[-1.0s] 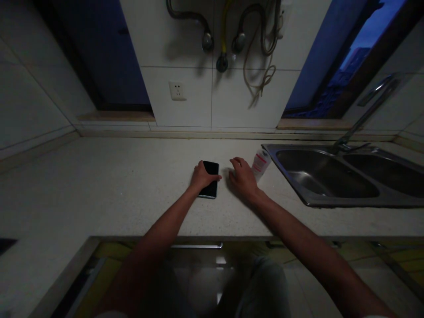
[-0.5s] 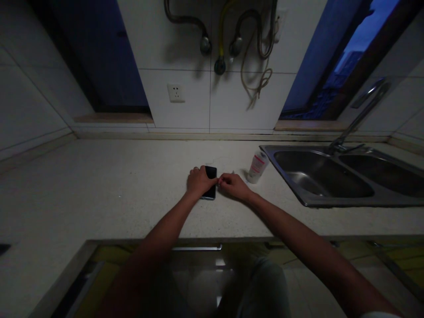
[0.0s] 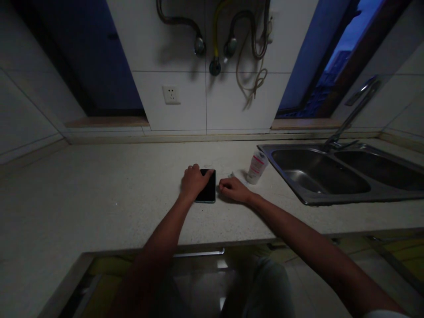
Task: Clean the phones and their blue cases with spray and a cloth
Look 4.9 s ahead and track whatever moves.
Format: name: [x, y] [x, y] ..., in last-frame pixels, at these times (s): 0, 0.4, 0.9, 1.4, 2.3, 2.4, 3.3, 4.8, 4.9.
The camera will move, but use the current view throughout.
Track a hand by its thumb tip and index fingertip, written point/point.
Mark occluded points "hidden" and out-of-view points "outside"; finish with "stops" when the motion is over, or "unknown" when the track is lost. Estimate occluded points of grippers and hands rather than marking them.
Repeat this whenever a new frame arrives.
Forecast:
black-screen smartphone: [207, 185] [207, 185] [207, 185] [207, 185] [207, 178] [207, 178] [210, 172] hidden [204, 175]
blue phone case: [207, 187] [207, 187] [207, 187] [207, 187] [207, 181] [208, 181] [211, 174] hidden [206, 177]
left hand: [209, 171]/[199, 170] [192, 172]/[193, 177] [195, 172]/[195, 178] [196, 172]/[195, 178] [216, 179]/[202, 170] [217, 178]/[203, 168] [220, 172]/[202, 159] unknown
right hand: [221, 190]/[225, 193] [220, 196]/[223, 200] [219, 193]/[218, 196] [227, 180]/[226, 183] [222, 178]/[221, 177] [222, 179]/[220, 177] [222, 182]/[219, 182] [216, 178]/[211, 180] [215, 177]/[213, 182]

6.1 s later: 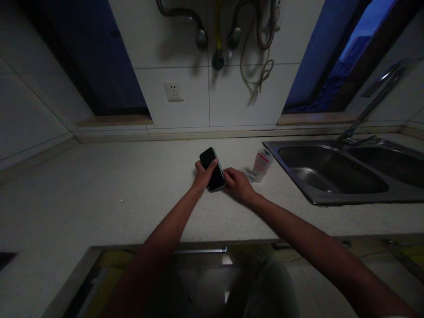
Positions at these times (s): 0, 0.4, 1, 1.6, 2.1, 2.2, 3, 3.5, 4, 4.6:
black-screen smartphone: [213, 170] [214, 169] [213, 167] [210, 171] [212, 175] [212, 176] [208, 175] [195, 169] [190, 170] [188, 172]
blue phone case: [214, 171] [215, 167] [215, 166] [209, 167] [210, 168] [210, 169] [222, 163] [225, 172] [219, 183] [220, 181]
right hand: [223, 174]/[220, 177] [222, 175]/[220, 175] [221, 182]/[219, 176] [220, 184]/[213, 172] [223, 183]/[216, 175] [224, 184]/[215, 176] [229, 174]/[225, 169] [237, 168]/[240, 158] [230, 182]/[227, 175] [228, 186]/[225, 180]

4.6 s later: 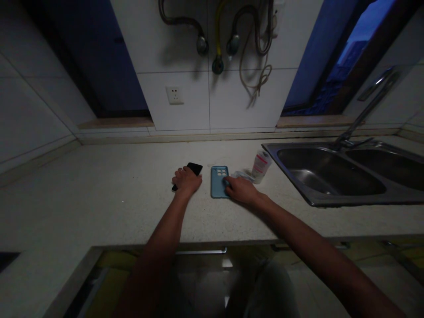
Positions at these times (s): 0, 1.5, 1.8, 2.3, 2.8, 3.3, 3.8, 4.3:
small white cloth: [244, 176] [244, 176] [240, 174] [233, 172] [230, 170] [220, 175] [214, 174] [210, 166]
left hand: [200, 175]/[187, 169] [215, 178]/[212, 173] [208, 176]/[207, 168] [209, 175]/[208, 169] [208, 174]/[206, 172] [224, 165]/[227, 170] [210, 156]/[212, 167] [223, 168]/[217, 167]
right hand: [228, 187]/[224, 181] [226, 186]/[222, 181] [234, 173]/[232, 162] [233, 173]/[231, 172] [234, 171]/[232, 169] [229, 173]/[226, 165] [258, 152]/[270, 142] [246, 163]/[250, 163]

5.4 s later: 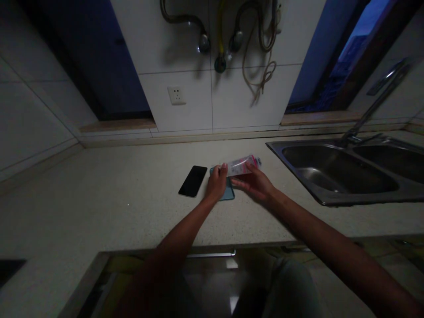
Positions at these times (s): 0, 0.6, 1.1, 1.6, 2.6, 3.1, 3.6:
clear spray bottle with pink label: [242, 166] [241, 169] [245, 165] [280, 153] [258, 170] [259, 170] [267, 163]
small white cloth: [213, 170] [219, 169] [223, 168] [227, 175] [228, 176] [225, 173] [225, 176]
left hand: [225, 164]/[226, 172] [223, 168]/[224, 176] [220, 161]/[228, 169] [226, 173]/[225, 167] [227, 171]/[227, 167] [224, 168]/[225, 165] [223, 169]/[225, 167]
right hand: [244, 163]/[239, 164] [244, 166]/[241, 166] [259, 157]/[252, 159] [281, 146]/[276, 147] [243, 174]/[250, 169] [242, 174]/[249, 173] [257, 160]/[260, 161]

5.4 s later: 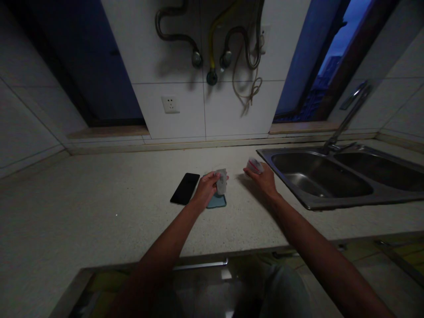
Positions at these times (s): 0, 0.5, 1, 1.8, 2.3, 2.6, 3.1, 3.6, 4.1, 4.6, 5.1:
small white cloth: [222, 181] [215, 183] [213, 184] [223, 179] [222, 180] [227, 184] [231, 182] [230, 185] [228, 182] [237, 175] [216, 186]
left hand: [222, 173]/[223, 175] [222, 173]/[218, 176] [218, 171]/[214, 177] [227, 181]/[221, 174] [224, 176]/[218, 174] [223, 175]/[217, 173] [208, 174]/[208, 173] [206, 188]/[207, 184] [216, 185]/[217, 182] [212, 176]/[215, 178] [206, 166]/[221, 179]
right hand: [244, 168]/[252, 169] [248, 166]/[259, 159] [249, 165]/[256, 162] [223, 187]/[220, 178] [225, 182]/[223, 184] [228, 180]/[227, 186] [235, 173]/[235, 179] [232, 173]/[236, 180] [236, 172]/[237, 176] [245, 166]/[243, 171] [223, 191]/[215, 183]

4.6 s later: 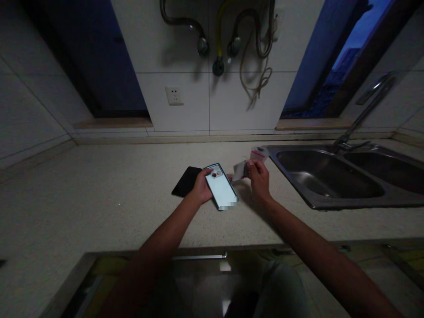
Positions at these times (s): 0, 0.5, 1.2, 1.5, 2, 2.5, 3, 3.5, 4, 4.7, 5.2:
blue phone case: [221, 186] [224, 193] [223, 195] [216, 184] [212, 183] [219, 187] [229, 196] [231, 197] [220, 187] [222, 188] [230, 200]
small white cloth: [240, 170] [217, 180] [216, 180] [213, 190] [220, 190] [218, 181] [226, 177] [222, 187] [216, 200] [225, 191] [227, 180]
left hand: [214, 170]/[217, 172] [208, 159]/[224, 173] [207, 164]/[230, 171] [198, 164]/[221, 166] [193, 164]/[214, 166] [203, 163]/[219, 167] [215, 165]/[227, 176] [216, 167]/[233, 172] [205, 164]/[225, 171] [207, 163]/[226, 170] [219, 166]/[236, 180]
right hand: [249, 161]/[247, 166] [225, 186]/[217, 177] [216, 198]/[213, 190] [215, 208]/[210, 204] [222, 196]/[219, 194] [224, 188]/[219, 181] [226, 176]/[226, 176] [221, 179]/[215, 178] [220, 208]/[216, 214] [227, 196]/[226, 199] [228, 177]/[224, 178]

